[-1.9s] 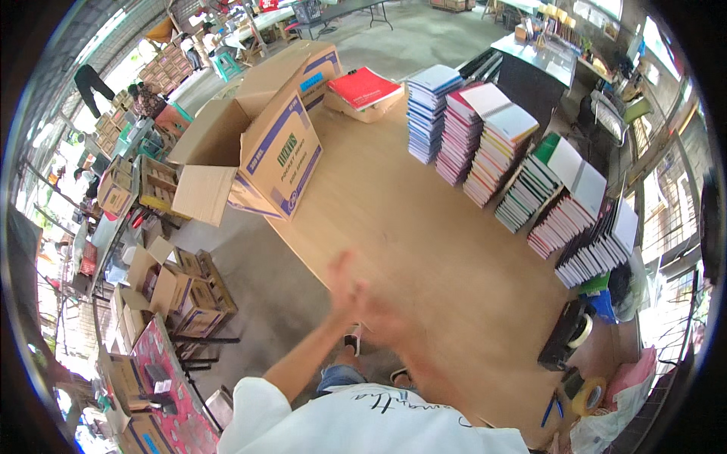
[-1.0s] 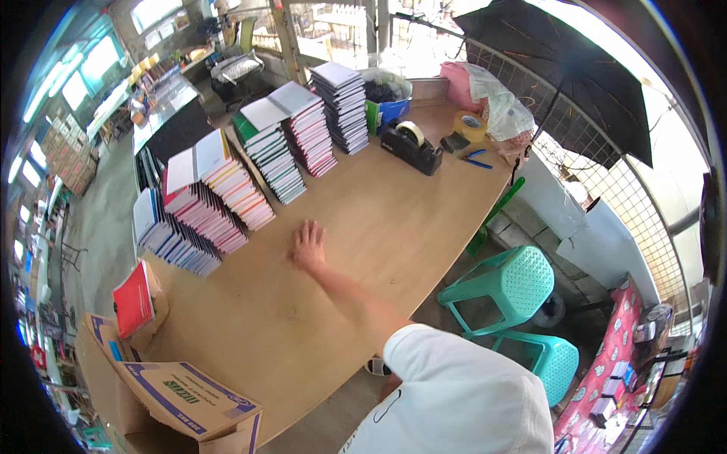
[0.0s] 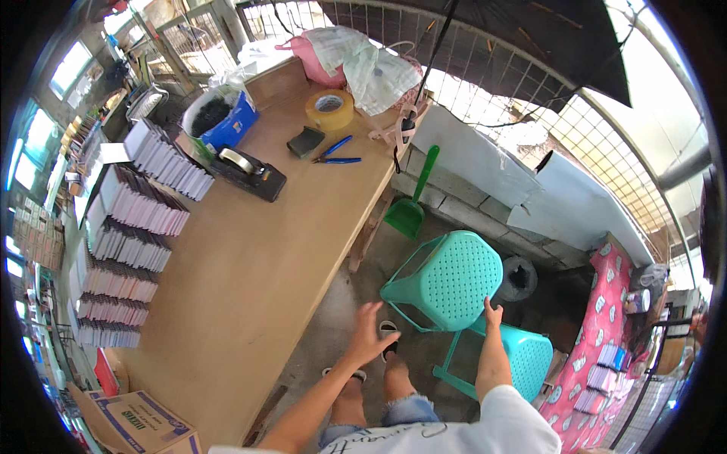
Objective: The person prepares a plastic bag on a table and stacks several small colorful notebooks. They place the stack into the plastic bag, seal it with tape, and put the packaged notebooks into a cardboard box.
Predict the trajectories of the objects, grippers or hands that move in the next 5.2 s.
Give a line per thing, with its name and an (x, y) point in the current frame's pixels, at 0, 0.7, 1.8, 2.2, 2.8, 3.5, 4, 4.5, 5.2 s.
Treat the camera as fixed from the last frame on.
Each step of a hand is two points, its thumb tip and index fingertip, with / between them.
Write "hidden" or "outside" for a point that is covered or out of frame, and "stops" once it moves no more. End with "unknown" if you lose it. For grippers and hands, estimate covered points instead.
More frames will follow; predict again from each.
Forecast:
teal plastic stool: (457, 278) (424, 268) (346, 323) stops
open cardboard box: (136, 426) (136, 426) (140, 447) (171, 397) (498, 300) (436, 245) (433, 235) (453, 226) (453, 226)
left hand: (398, 336)/(376, 302) (400, 281)/(377, 265) outside outside (386, 354)/(381, 355) (315, 273)/(293, 263) (311, 253)/(293, 231) (285, 341)/(283, 314) (207, 300)/(192, 293)
right hand: (484, 298)/(499, 305) (448, 283)/(464, 281) (188, 453)/(180, 450) outside (479, 428)/(487, 413) (401, 326)/(411, 296) (389, 310)/(394, 285) unknown

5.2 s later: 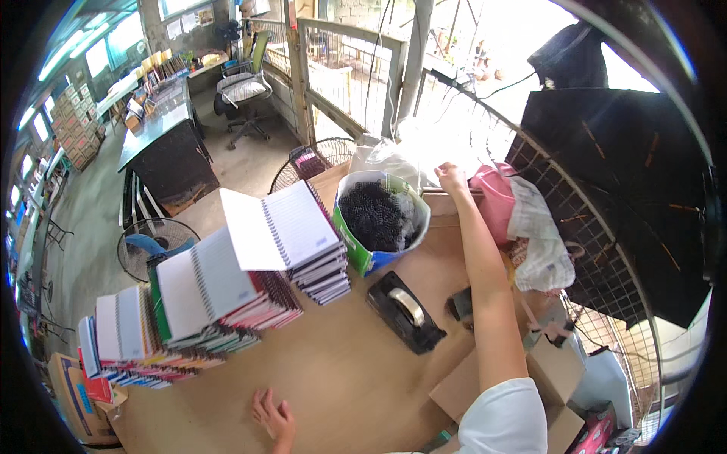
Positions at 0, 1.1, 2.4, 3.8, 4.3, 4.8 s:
stack of clear plastic bags: (437, 159) (431, 156) (321, 384) (289, 407) (285, 413) (280, 420)
left hand: (284, 405)/(267, 394) (287, 405)/(270, 393) (319, 446)/(317, 430) (234, 389)/(240, 386) (230, 371)/(228, 362) outside
right hand: (429, 169)/(435, 168) (486, 97)/(488, 96) (368, 440)/(372, 432) (343, 421)/(350, 383) (313, 435)/(313, 398) (322, 424)/(329, 393)

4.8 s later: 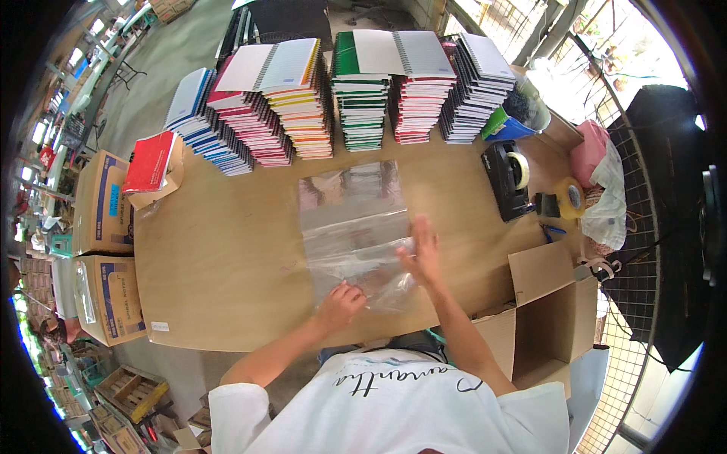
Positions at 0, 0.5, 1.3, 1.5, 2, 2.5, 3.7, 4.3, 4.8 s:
stack of clear plastic bags: (354, 235) (357, 226) (362, 224) (359, 226) (348, 230) (267, 242) (253, 246) stops
single clear plastic bag: hidden hidden hidden hidden hidden hidden (285, 279) (387, 292) (388, 284)
black tape dispenser: (509, 179) (509, 179) (483, 220) (478, 229) stops
left hand: (364, 310)/(362, 298) (341, 171)/(343, 154) (375, 252)/(363, 218) (360, 239)/(346, 212) (324, 248)/(302, 227) (249, 255)/(232, 238) (334, 315)/(335, 309) (354, 229)/(361, 226) (382, 312)/(385, 273)
right hand: (399, 248)/(421, 219) (383, 267)/(391, 237) (478, 248)/(500, 246) (476, 261)/(503, 252) (381, 243)/(396, 224) (298, 255)/(309, 229) (355, 274)/(329, 253) (411, 313)/(402, 306) (411, 304)/(419, 270)

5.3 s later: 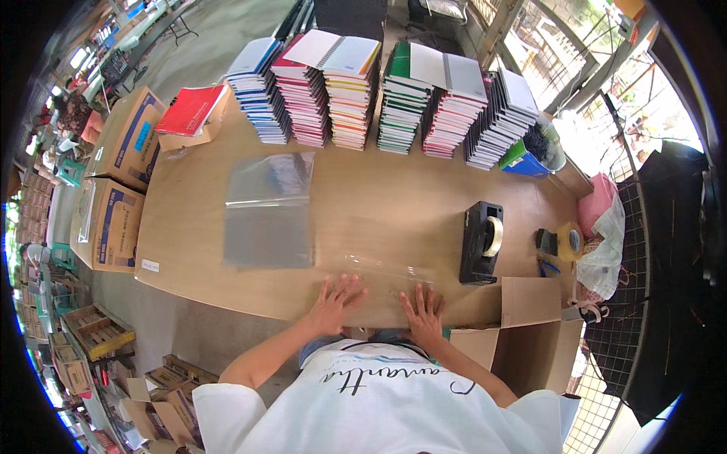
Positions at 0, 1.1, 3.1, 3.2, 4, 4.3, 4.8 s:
single clear plastic bag: (390, 263) (368, 252) stops
blue spiral notebooks: (254, 57) (263, 53) (235, 79) (235, 80) (306, 143) (380, 257) (378, 263)
pink spiral notebooks: (301, 51) (301, 51) (312, 56) (311, 56) (301, 106) (387, 228) (386, 239)
left hand: (350, 333)/(364, 291) (243, 59)/(232, 56) (228, 77)/(234, 74) (228, 78)/(234, 74) (280, 100)/(297, 97) (312, 157)/(290, 139) (321, 149)/(297, 136)
right hand: (405, 332)/(403, 296) (325, 98)/(329, 85) (326, 48)/(349, 35) (327, 48)/(351, 35) (305, 103)/(315, 88) (390, 229)/(395, 218) (392, 238)/(395, 229)

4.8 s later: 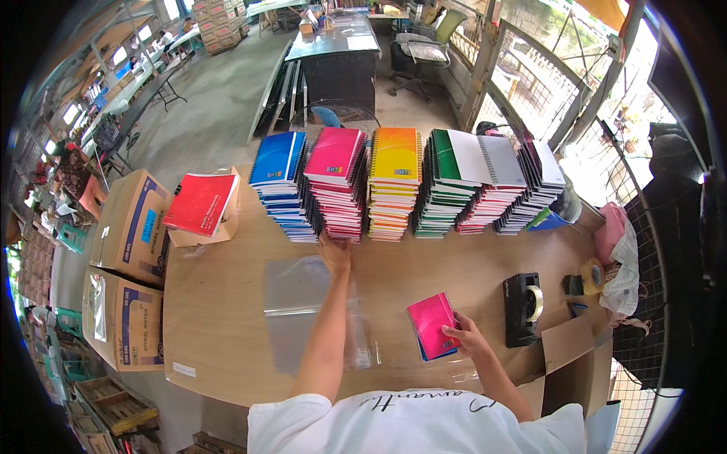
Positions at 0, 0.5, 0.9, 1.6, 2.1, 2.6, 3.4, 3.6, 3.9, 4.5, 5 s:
blue spiral notebooks: (432, 350) (446, 350) (445, 359) (455, 351) (443, 352) (447, 336) (391, 293) (392, 293) hidden hidden hidden
pink spiral notebooks: (434, 325) (446, 323) (445, 332) (458, 327) (440, 324) (453, 308) (377, 261) (376, 262) (411, 259) (430, 257) (443, 242)
yellow spiral notebooks: (395, 154) (395, 154) (395, 154) (395, 154) (395, 154) (395, 154) (390, 150) (400, 149) (382, 283) (401, 282) (420, 263)
red spiral notebook: (501, 160) (501, 160) (501, 160) (501, 160) (501, 160) (501, 160) (501, 160) (501, 160) (501, 160) (495, 153) (517, 166)
left hand: (350, 239)/(323, 229) (386, 257)/(365, 240) (395, 254)/(367, 240) (317, 234)/(272, 233) (323, 233)/(276, 231) (358, 257)/(323, 250) (355, 269)/(369, 255) (353, 265)/(364, 251) (364, 269)/(376, 258) (387, 266)/(395, 257) (407, 246)/(414, 239)
right hand: (444, 327)/(441, 314) (456, 326)/(454, 314) (455, 333)/(454, 321) (466, 328)/(465, 315) (450, 325)/(449, 312) (462, 310)/(462, 295) (404, 134)/(410, 125) (393, 150)/(409, 139) (456, 195)/(470, 172) (482, 163)/(493, 141) (466, 147)/(477, 128)

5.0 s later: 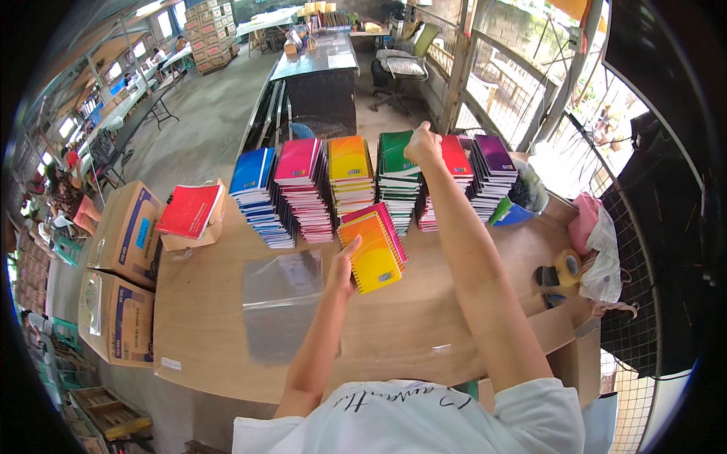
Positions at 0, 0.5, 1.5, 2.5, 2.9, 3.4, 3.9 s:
blue spiral notebooks: hidden hidden hidden (457, 378) (443, 344) (399, 324) (399, 331)
pink spiral notebooks: (389, 230) (403, 222) (446, 253) (485, 399) (468, 334) (399, 318) (399, 325)
yellow spiral notebooks: (370, 252) (387, 276) hidden (447, 412) (437, 312) (399, 314) (400, 321)
green spiral notebooks: (398, 152) (377, 238) (404, 238) hidden hidden (399, 308) (399, 316)
red spiral notebook: (454, 155) (454, 155) (420, 270) (447, 295) (456, 304) (399, 303) (398, 310)
purple spiral notebook: (494, 153) (494, 153) (488, 152) hidden hidden (399, 299) (399, 307)
left hand: (357, 236)/(367, 232) (363, 227)/(374, 224) (404, 256)/(412, 250) (430, 403)/(468, 389) (380, 349)/(375, 316) (402, 338)/(380, 286) (402, 343)/(388, 306)
right hand: (413, 148)/(425, 130) (451, 164)/(468, 157) (476, 185)/(486, 157) (476, 360)/(445, 365) (447, 345)/(450, 328) (400, 337)/(421, 293) (393, 341)/(415, 303)

